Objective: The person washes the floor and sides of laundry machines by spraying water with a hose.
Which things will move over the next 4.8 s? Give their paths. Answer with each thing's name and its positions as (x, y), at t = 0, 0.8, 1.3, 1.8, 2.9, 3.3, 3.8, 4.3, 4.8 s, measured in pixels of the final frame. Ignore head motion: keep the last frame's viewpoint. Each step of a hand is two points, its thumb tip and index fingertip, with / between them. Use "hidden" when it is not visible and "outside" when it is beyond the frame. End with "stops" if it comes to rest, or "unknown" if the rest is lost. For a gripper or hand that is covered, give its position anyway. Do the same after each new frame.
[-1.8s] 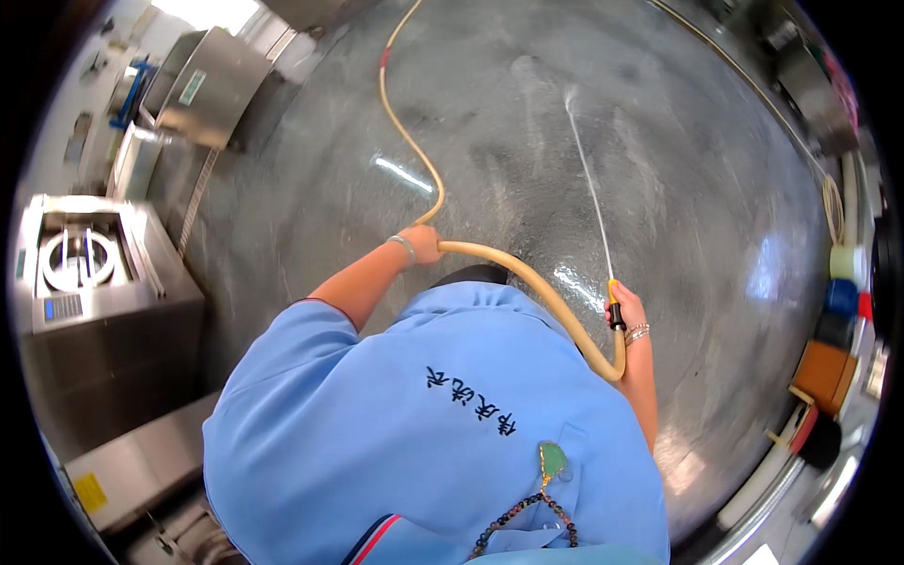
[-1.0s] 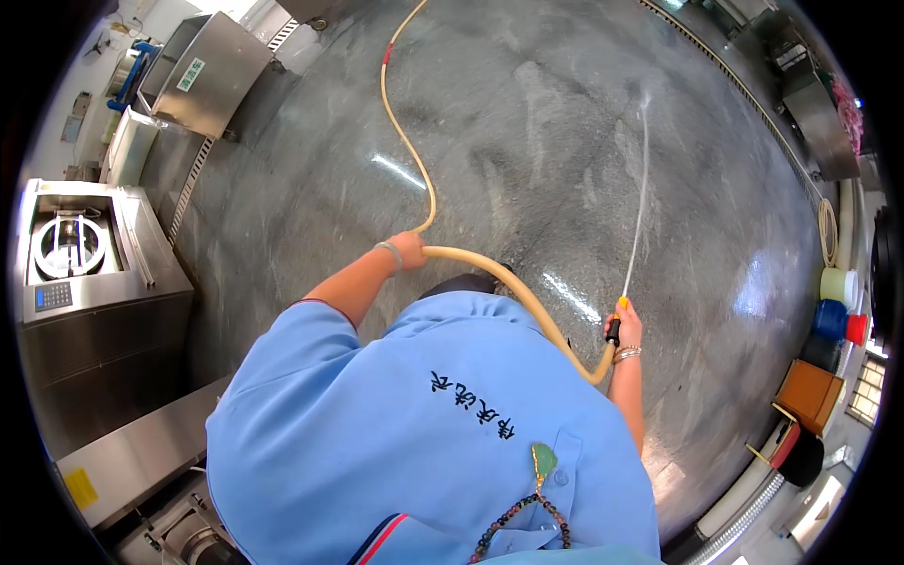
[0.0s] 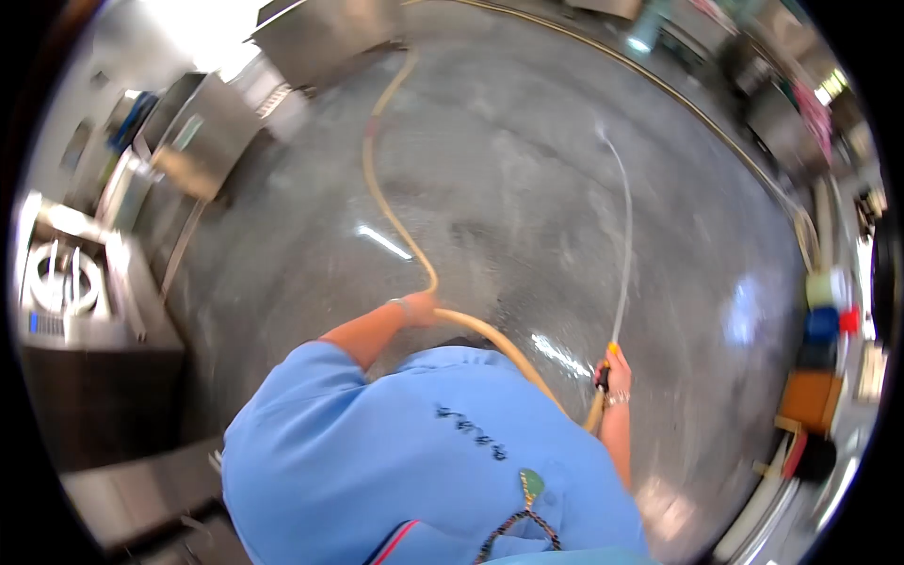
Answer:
yellow water hose with spray nozzle: (511, 350) (517, 388) (530, 388) (527, 395) (530, 400) (535, 404) stops
left hand: (435, 319)/(431, 317) (446, 316)/(440, 313) (466, 302)/(459, 298) (466, 307)/(458, 304) (474, 313)/(467, 310) stops
right hand: (609, 351)/(610, 341) (617, 353)/(619, 345) (640, 375)/(639, 373) (652, 375)/(653, 369) (656, 402)/(661, 396) (660, 414)/(666, 411) (664, 427)/(667, 423) stops

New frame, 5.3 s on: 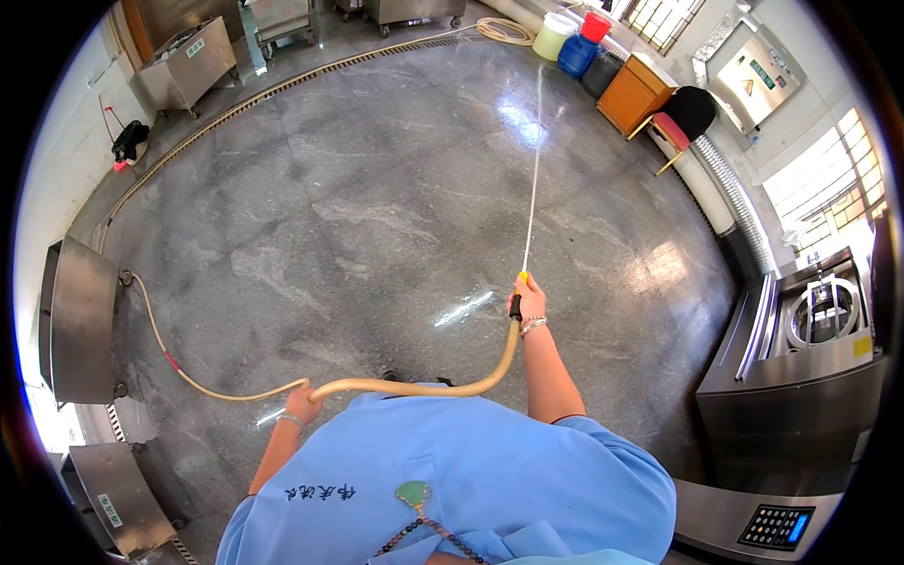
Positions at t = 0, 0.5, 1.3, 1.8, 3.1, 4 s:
right hand: (518, 278)/(523, 270) (519, 279)/(524, 270) (534, 286)/(539, 279) (543, 291)/(546, 285) (520, 298)/(521, 292) (529, 291)/(530, 286)

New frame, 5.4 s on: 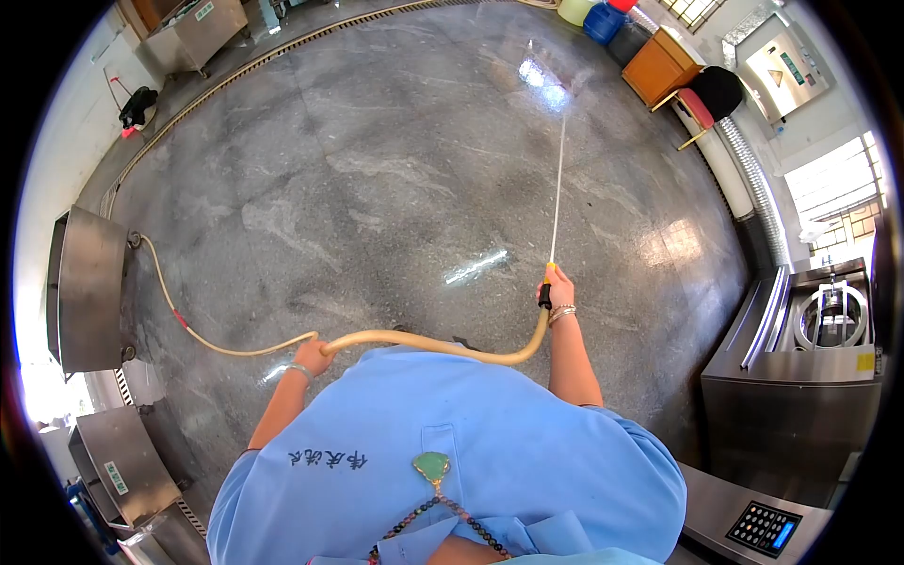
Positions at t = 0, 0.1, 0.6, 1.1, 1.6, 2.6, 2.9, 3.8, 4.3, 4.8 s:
yellow water hose with spray nozzle: (449, 347) (450, 346) (451, 346) (452, 344) (450, 344) (440, 351) (445, 351) (434, 354) (427, 334) (436, 331)
right hand: (550, 266)/(549, 263) (549, 265)/(548, 262) (562, 269)/(561, 265) (568, 270)/(567, 267) (565, 268)/(564, 265) (487, 281)/(483, 280) (484, 280)/(479, 277) (455, 269)/(448, 264) (473, 274)/(470, 272) (506, 308)/(506, 311)

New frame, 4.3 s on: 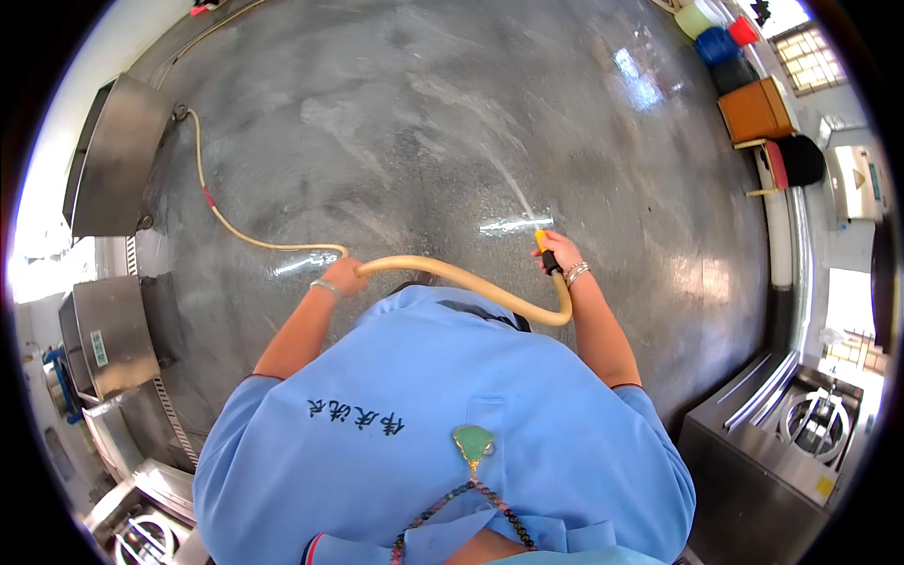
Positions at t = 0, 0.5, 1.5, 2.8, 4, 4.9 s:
yellow water hose with spray nozzle: (477, 285) (486, 285) (547, 331) (728, 346) (721, 424) (723, 424)
left hand: (370, 277)/(364, 279) (381, 260)/(374, 259) (485, 263)/(472, 255) (755, 278)/(754, 273) (729, 360)/(728, 350) (718, 345)/(716, 332)
right hand: (543, 241)/(538, 238) (559, 286)/(557, 288) (580, 396)/(577, 395) (699, 412)/(695, 415) (716, 475)/(711, 480) (734, 478)/(730, 484)

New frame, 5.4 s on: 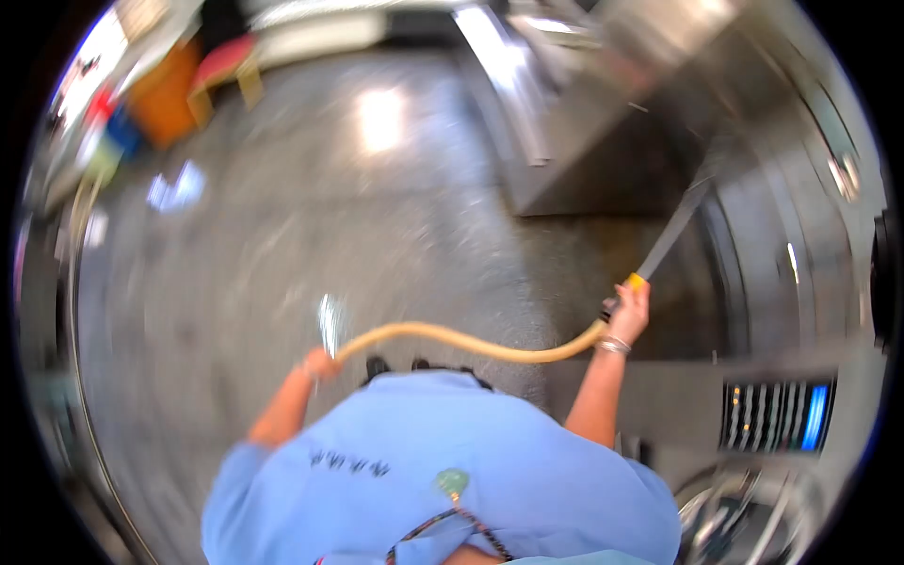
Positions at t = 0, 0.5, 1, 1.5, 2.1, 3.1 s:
yellow water hose with spray nozzle: (483, 347) (471, 360) (538, 361) (591, 401) (591, 403) (575, 403)
left hand: (344, 363)/(332, 363) (402, 442)/(399, 438) (452, 454)/(447, 455) (440, 455)/(430, 457) (427, 440)/(418, 442) (417, 433)/(407, 433)
right hand: (627, 287)/(638, 279) (639, 261)/(640, 258) (663, 278)/(661, 271) (715, 311)/(719, 298) (719, 324)/(725, 311) (709, 335)/(714, 323)

